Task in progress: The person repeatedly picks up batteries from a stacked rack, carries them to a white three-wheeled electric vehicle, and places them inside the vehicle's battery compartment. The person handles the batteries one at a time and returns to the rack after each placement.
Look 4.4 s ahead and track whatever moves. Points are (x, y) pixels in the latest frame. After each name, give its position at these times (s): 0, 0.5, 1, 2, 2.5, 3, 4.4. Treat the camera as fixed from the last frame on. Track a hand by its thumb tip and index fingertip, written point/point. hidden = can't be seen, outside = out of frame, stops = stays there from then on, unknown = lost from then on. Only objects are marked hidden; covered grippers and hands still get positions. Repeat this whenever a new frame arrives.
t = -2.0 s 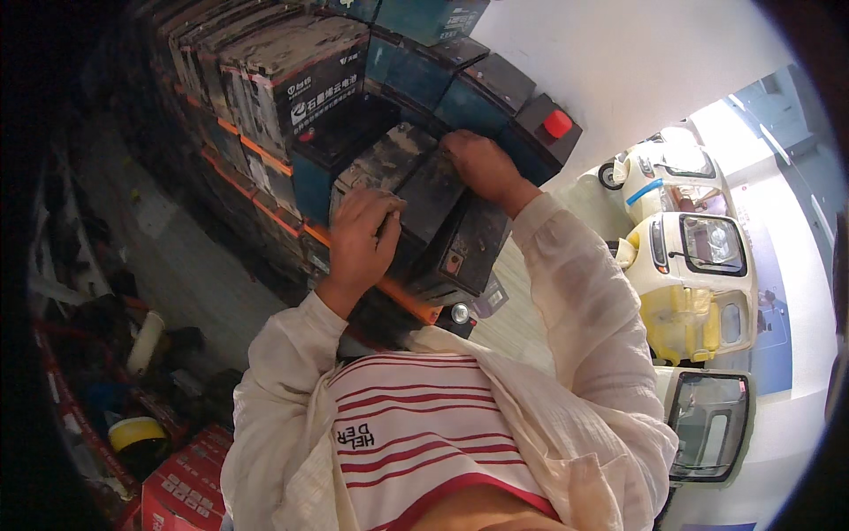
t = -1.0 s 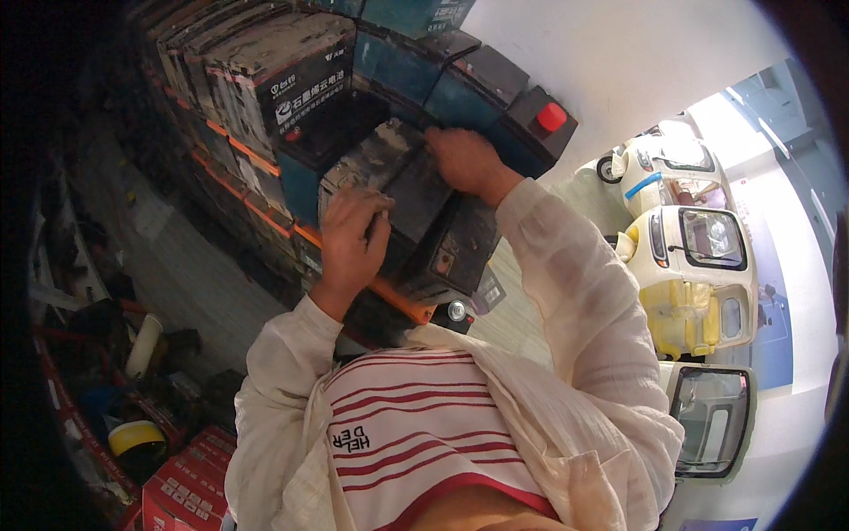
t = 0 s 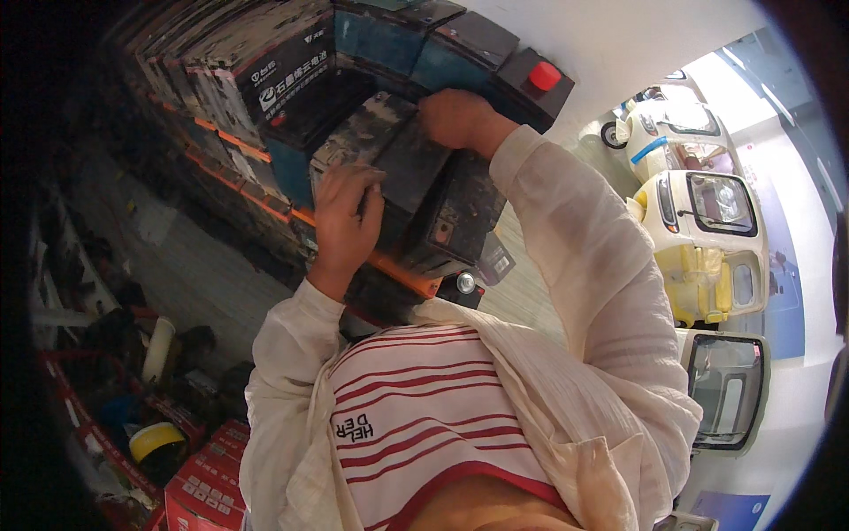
right hand: (433, 123)/(434, 122) (431, 115)/(425, 108) (483, 157)/(479, 144) (482, 162)/(471, 152) (481, 160)/(470, 149) (472, 156)/(471, 138) (478, 163)/(464, 152)

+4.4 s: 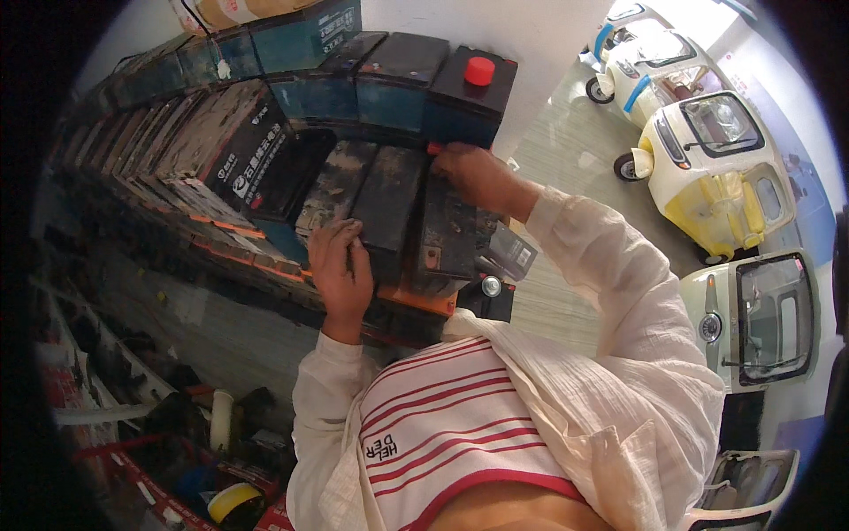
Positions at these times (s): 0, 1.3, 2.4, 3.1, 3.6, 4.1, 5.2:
dusty black battery: (448, 224) (448, 224) (448, 224) (448, 224) (448, 224) (448, 224) (418, 261)
left hand: (355, 241)/(359, 225) (355, 239)/(359, 226) (358, 240)/(361, 226) (360, 239)/(362, 225) (359, 240)/(361, 226) (405, 288)/(380, 267) (420, 312)/(360, 289)
right hand: (453, 176)/(437, 171) (449, 173)/(437, 157) (445, 180)/(453, 171) (446, 173)/(456, 168) (444, 172)/(456, 172) (479, 170)/(484, 176) (457, 262)/(433, 211)

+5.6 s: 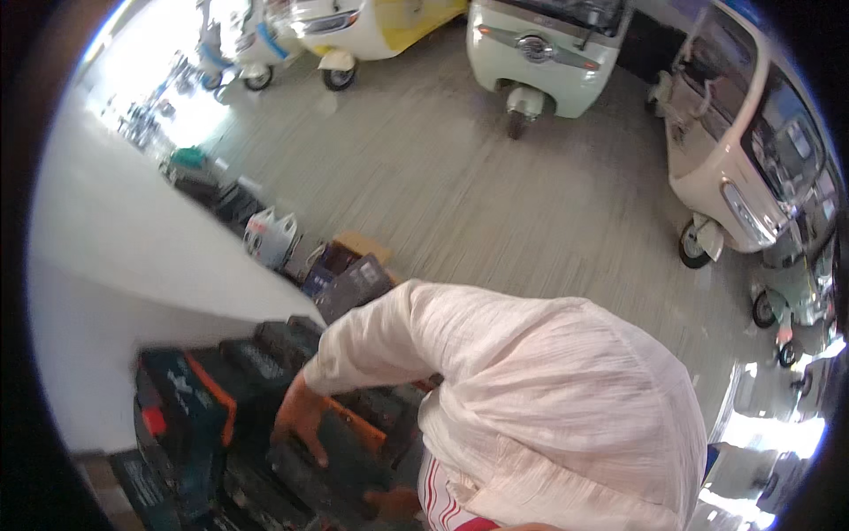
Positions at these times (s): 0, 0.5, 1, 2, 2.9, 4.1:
dusty black battery: (334, 473) (396, 315) (644, 138) (788, 239) (810, 254) (781, 161)
left hand: (372, 439)/(346, 452) (411, 311)/(371, 314) (605, 130)/(593, 119) (783, 216)/(779, 219) (808, 239)/(805, 242) (777, 157)/(773, 156)
right hand: (330, 466)/(288, 450) (476, 272)/(411, 234) (685, 132)/(669, 120) (801, 248)/(799, 253) (818, 260)/(817, 260) (789, 160)/(783, 155)

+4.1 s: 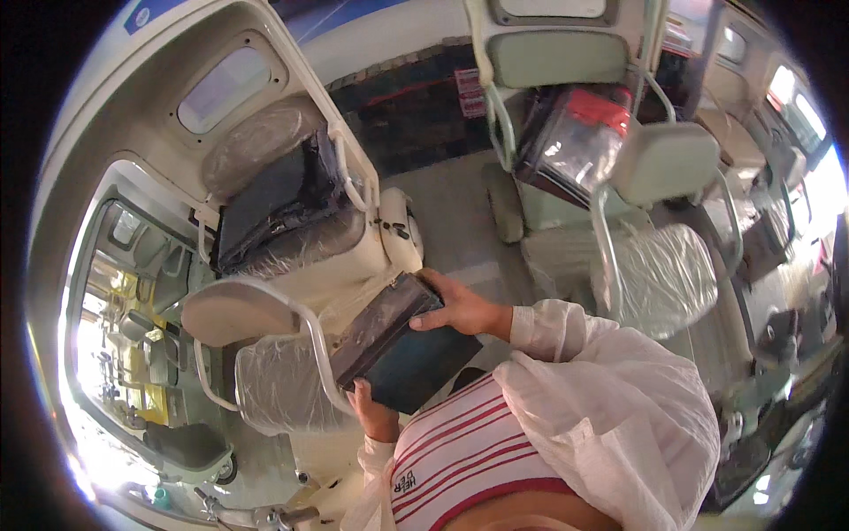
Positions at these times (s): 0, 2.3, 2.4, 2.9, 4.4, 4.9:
dusty black battery: (401, 342) (336, 68) (333, 69) (324, 71) (304, 85) (307, 79)
left hand: (355, 379)/(360, 361) (321, 75)/(324, 79) (321, 79)/(323, 83) (347, 74)/(333, 89) (319, 99)/(302, 104) (321, 91)/(313, 99)
right hand: (413, 325)/(408, 279) (343, 72)/(346, 59) (342, 75)/(341, 61) (339, 75)/(330, 69) (307, 83)/(309, 89) (334, 78)/(334, 84)

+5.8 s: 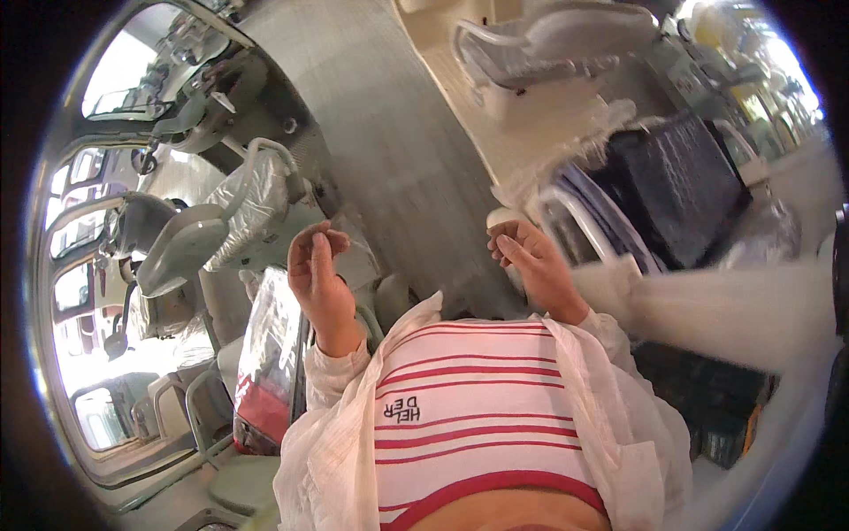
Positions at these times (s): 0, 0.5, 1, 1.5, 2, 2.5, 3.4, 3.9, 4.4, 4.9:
left hand: (317, 238)/(327, 227) (247, 140)/(253, 137) (224, 98)/(227, 101) outside outside outside outside outside outside outside
right hand: (505, 238)/(494, 236) (429, 87)/(425, 96) (317, 28)/(315, 35) outside outside outside outside outside outside outside

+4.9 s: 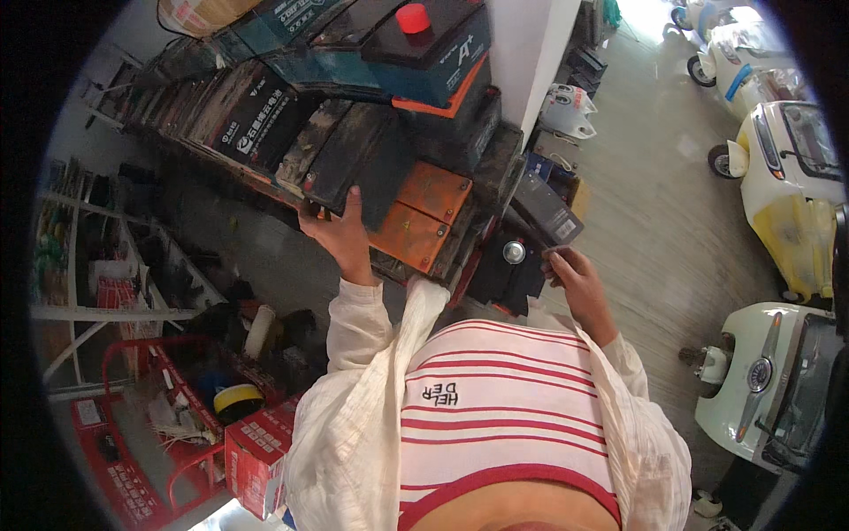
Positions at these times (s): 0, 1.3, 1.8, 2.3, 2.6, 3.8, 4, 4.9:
black and teal battery with white lettering: (358, 162) (353, 157) (352, 156) (353, 164) (369, 173) (429, 195) (457, 224) (610, 530)
left hand: (354, 188)/(307, 196) (357, 197)/(310, 192) (353, 194)/(309, 191) (355, 196)/(313, 190) (384, 210)/(326, 193) (396, 160)/(397, 154) (402, 188)/(423, 191) (629, 516)/(616, 521)
right hand: (555, 255)/(546, 258) (346, 216)/(384, 155) (349, 197)/(382, 150) (326, 180)/(327, 150) (351, 194)/(344, 157) (443, 198)/(443, 204) (474, 239)/(490, 225) outside

